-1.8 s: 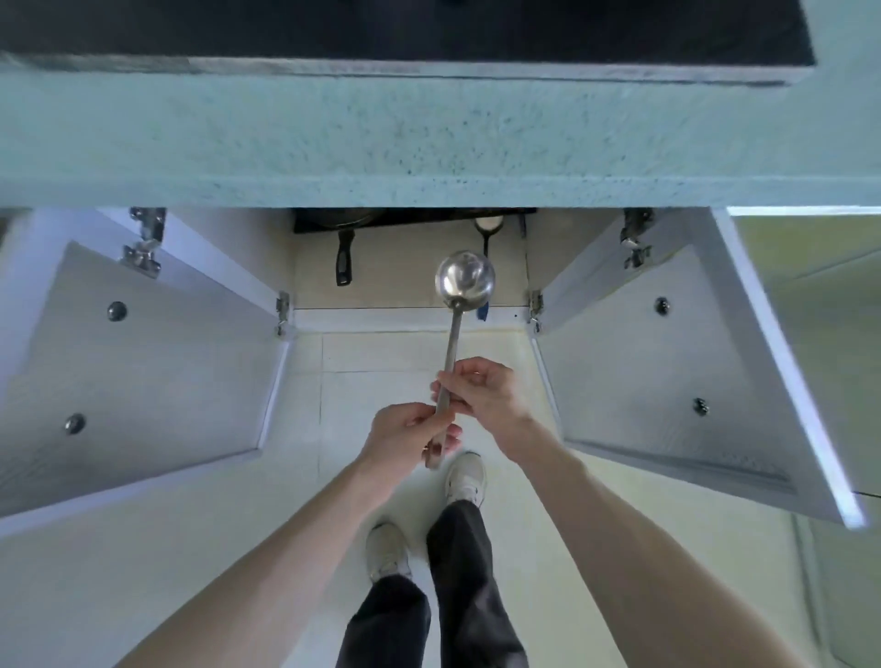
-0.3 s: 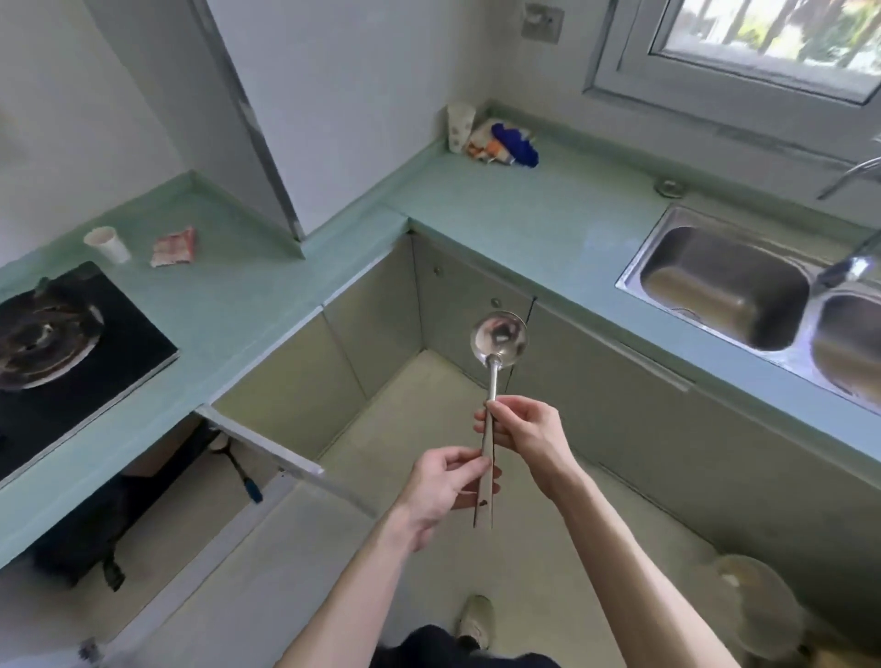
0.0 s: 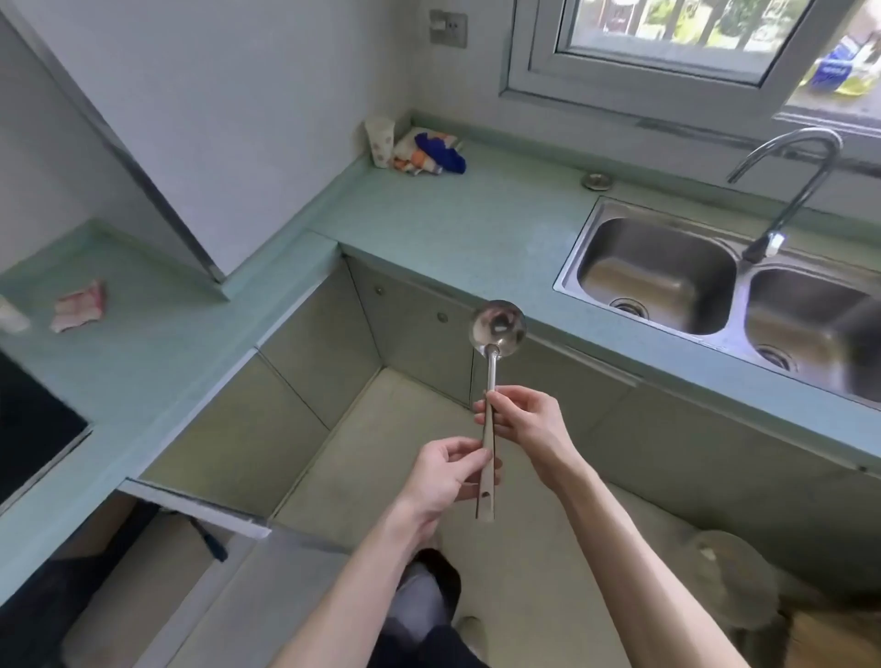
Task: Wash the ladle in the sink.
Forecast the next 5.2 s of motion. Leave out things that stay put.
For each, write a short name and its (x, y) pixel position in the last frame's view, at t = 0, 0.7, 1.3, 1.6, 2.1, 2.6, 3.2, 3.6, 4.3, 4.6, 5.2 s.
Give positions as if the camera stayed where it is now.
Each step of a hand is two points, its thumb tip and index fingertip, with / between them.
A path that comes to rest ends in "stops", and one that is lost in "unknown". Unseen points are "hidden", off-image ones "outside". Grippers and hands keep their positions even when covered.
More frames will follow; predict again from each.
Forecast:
stainless steel ladle: (491, 386) (578, 250) (625, 242) (667, 240) (693, 234) (694, 229) (697, 228) (694, 231) (705, 223) (716, 219) (723, 227)
left hand: (488, 452)/(491, 453) (566, 285)/(569, 285) (617, 266)/(621, 271) (661, 262)/(661, 269) (690, 256)/(694, 257) (691, 251)/(696, 252) (696, 248)/(698, 249) (693, 250)/(695, 252) (709, 245)/(708, 245) (722, 240)/(716, 245) (719, 238)/(719, 236)
right hand: (492, 394)/(484, 398) (574, 257)/(568, 262) (622, 248)/(614, 255) (662, 247)/(652, 254) (695, 237)/(685, 245) (774, 242)/(759, 255) (768, 239)/(760, 247) (769, 238)/(757, 248) (725, 228)/(719, 242) (730, 232)/(725, 245) (749, 239)/(739, 255)

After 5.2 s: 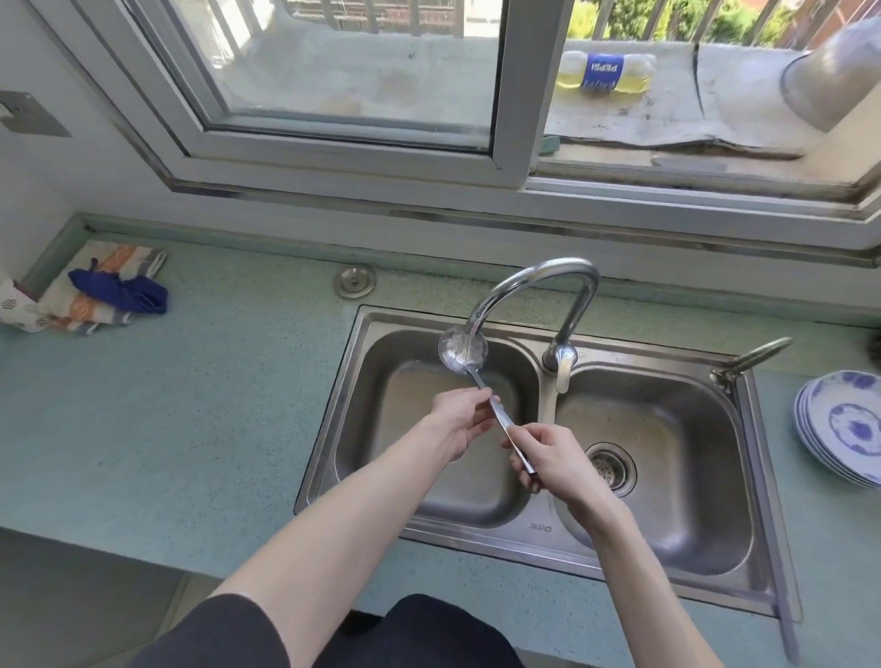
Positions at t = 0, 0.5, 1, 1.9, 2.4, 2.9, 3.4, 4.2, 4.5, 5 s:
stainless steel ladle: (486, 391) (472, 397) (475, 408) (477, 409) (479, 403) (479, 407) (484, 406) (482, 409) (481, 408) (486, 403)
left hand: (490, 396)/(490, 394) (483, 408)/(488, 408) (480, 414)/(484, 418) (486, 403)/(477, 404) (490, 401)/(490, 400) (483, 391)/(483, 395) (490, 399)/(487, 402) (453, 355)/(447, 380) (467, 353)/(448, 376) (475, 361)/(460, 373)
right hand: (512, 429)/(505, 452) (496, 444)/(500, 453) (488, 460)/(497, 462) (503, 463)/(486, 476) (506, 459)/(483, 479) (486, 454)/(476, 471) (490, 464)/(472, 489) (507, 452)/(483, 472) stops

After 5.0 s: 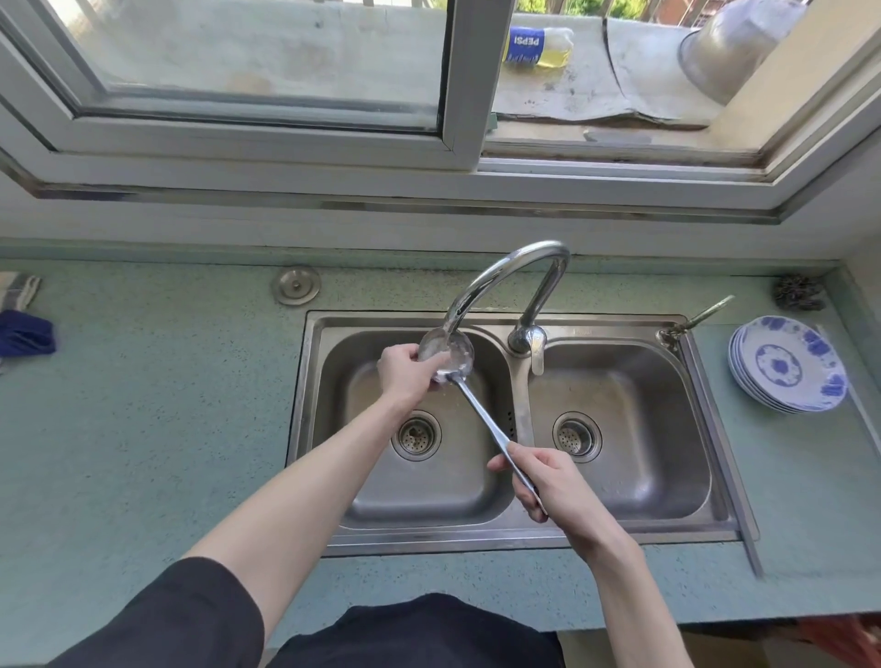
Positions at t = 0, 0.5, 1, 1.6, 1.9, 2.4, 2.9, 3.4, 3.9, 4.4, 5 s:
stainless steel ladle: (472, 399) (470, 400) (471, 402) (477, 391) (470, 388) (459, 388) (454, 387) (470, 382) (475, 392) (478, 399) (460, 385)
left hand: (451, 356)/(436, 371) (458, 358)/(443, 360) (429, 326)/(427, 363) (462, 357)/(461, 362) (440, 357)/(463, 372) (437, 347)/(452, 361) (431, 346)/(452, 366) (478, 359)/(480, 366) (466, 364)/(485, 376) (484, 372)/(490, 375) (440, 344)/(444, 344)
right hand: (509, 443)/(492, 473) (507, 443)/(493, 474) (507, 434)/(492, 468) (505, 428)/(489, 458) (498, 422)/(483, 452) (484, 426)/(471, 460) (482, 428)/(469, 461) (494, 417)/(477, 453) (495, 442)/(495, 462) (502, 459)/(508, 457) (488, 445)/(494, 442)

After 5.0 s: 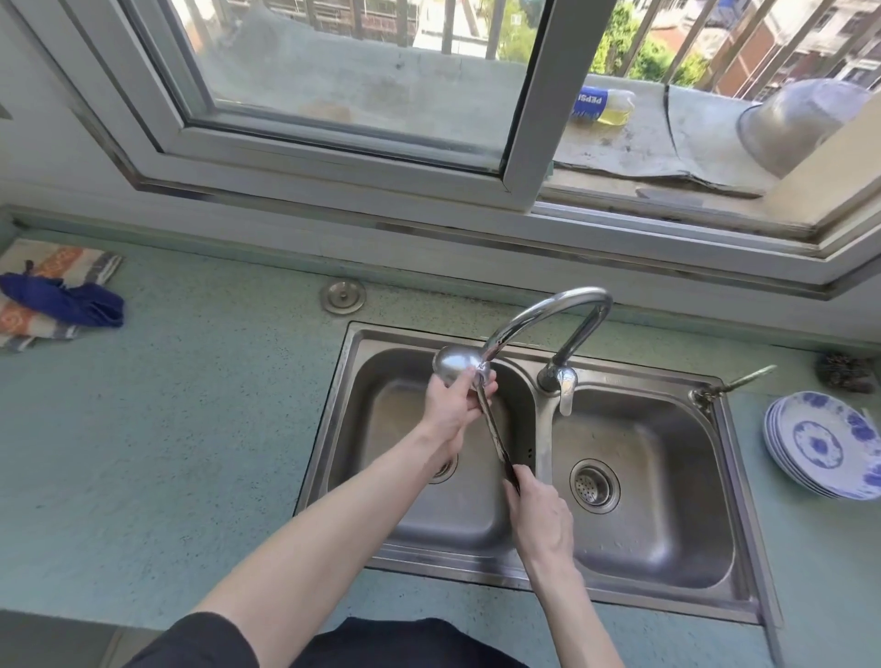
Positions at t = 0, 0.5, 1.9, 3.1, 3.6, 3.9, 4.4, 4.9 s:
stainless steel ladle: (487, 413) (489, 416) (514, 409) (480, 390) (480, 382) (489, 388) (496, 403) (505, 406)
left hand: (474, 370)/(477, 371) (441, 353)/(460, 367) (470, 365)/(472, 370) (468, 371)/(478, 373) (472, 369)/(481, 367) (487, 381)/(495, 375) (507, 397)/(504, 388) (499, 392)/(506, 386)
right hand: (508, 477)/(513, 475) (514, 480)/(518, 466) (556, 469)/(559, 463) (515, 435)/(518, 423) (521, 437)/(528, 430) (523, 459)/(529, 452) (524, 473)/(530, 469) (539, 469)/(540, 462)

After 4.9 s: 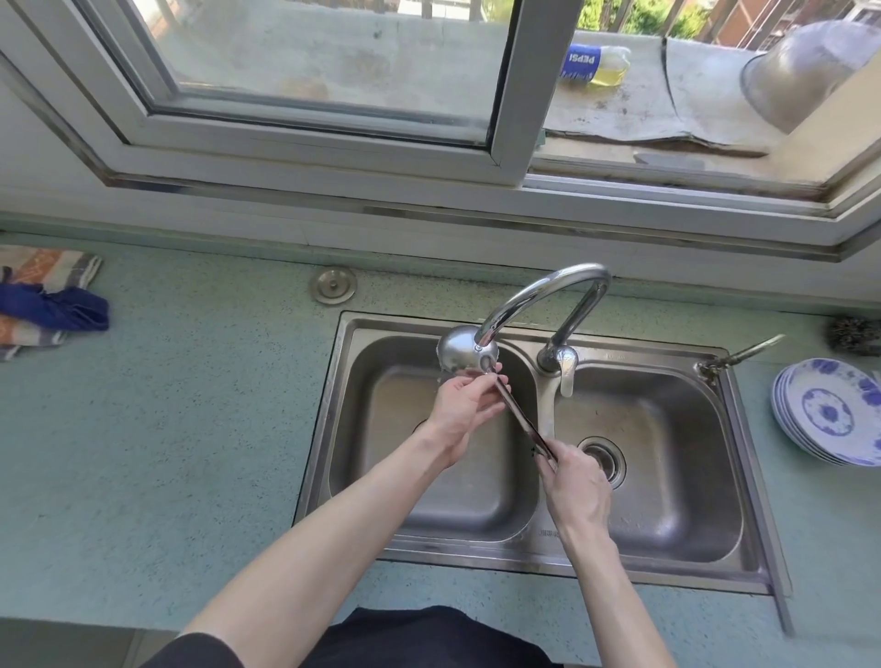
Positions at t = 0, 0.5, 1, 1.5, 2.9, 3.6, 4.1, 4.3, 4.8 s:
stainless steel ladle: (504, 391) (516, 401) (481, 376) (467, 359) (464, 345) (472, 343) (469, 346) (465, 350) (480, 368)
left hand: (496, 377)/(504, 371) (515, 388)/(518, 379) (478, 367)/(474, 353) (487, 372)/(489, 368) (460, 346)/(461, 347) (457, 330)/(479, 342) (466, 340)/(475, 346) (462, 347)/(470, 355) (461, 355)/(483, 362)
right hand: (541, 452)/(542, 445) (551, 460)/(552, 456) (530, 435)/(531, 425) (504, 411)/(510, 407) (510, 388)/(503, 411) (504, 395)/(506, 389) (517, 391)/(505, 414) (517, 392)/(504, 427) (520, 425)/(521, 438)

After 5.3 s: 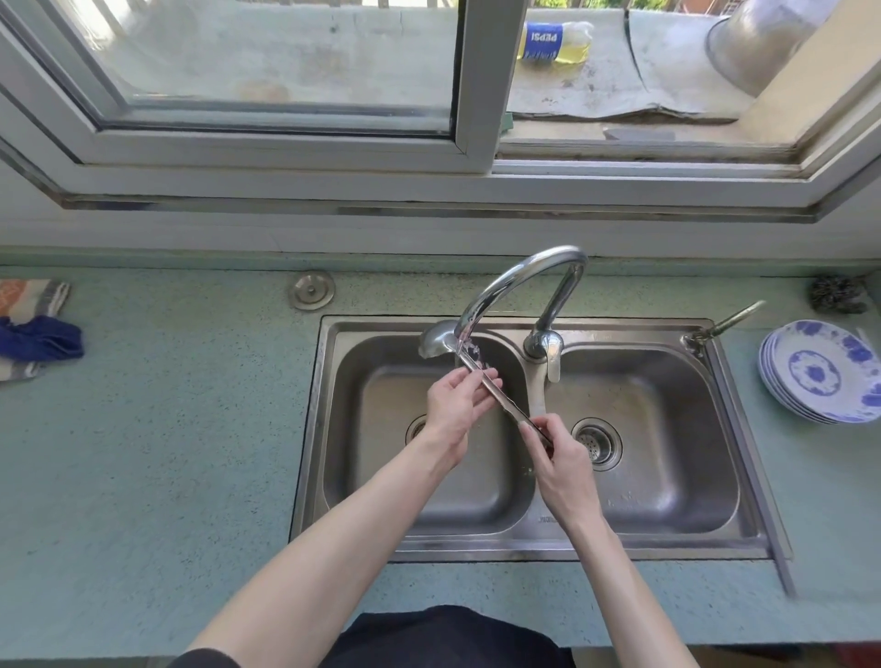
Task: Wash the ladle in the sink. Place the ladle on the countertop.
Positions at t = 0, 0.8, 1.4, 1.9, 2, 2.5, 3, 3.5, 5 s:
stainless steel ladle: (482, 377) (481, 373) (490, 387) (502, 405) (499, 408) (467, 421) (456, 426) (462, 437) outside
left hand: (484, 373)/(488, 371) (488, 368)/(493, 365) (496, 381)/(501, 378) (507, 397)/(511, 394) (502, 398)/(506, 397) (474, 415)/(475, 419) (471, 422)/(472, 434) (460, 429)/(456, 432) outside
right hand: (524, 426)/(526, 434) (560, 382)/(552, 407) (552, 374)/(551, 396) (550, 384)/(546, 406) (550, 393)/(544, 422) (512, 453)/(518, 457) (517, 451)/(507, 471) (518, 472)/(502, 495) outside

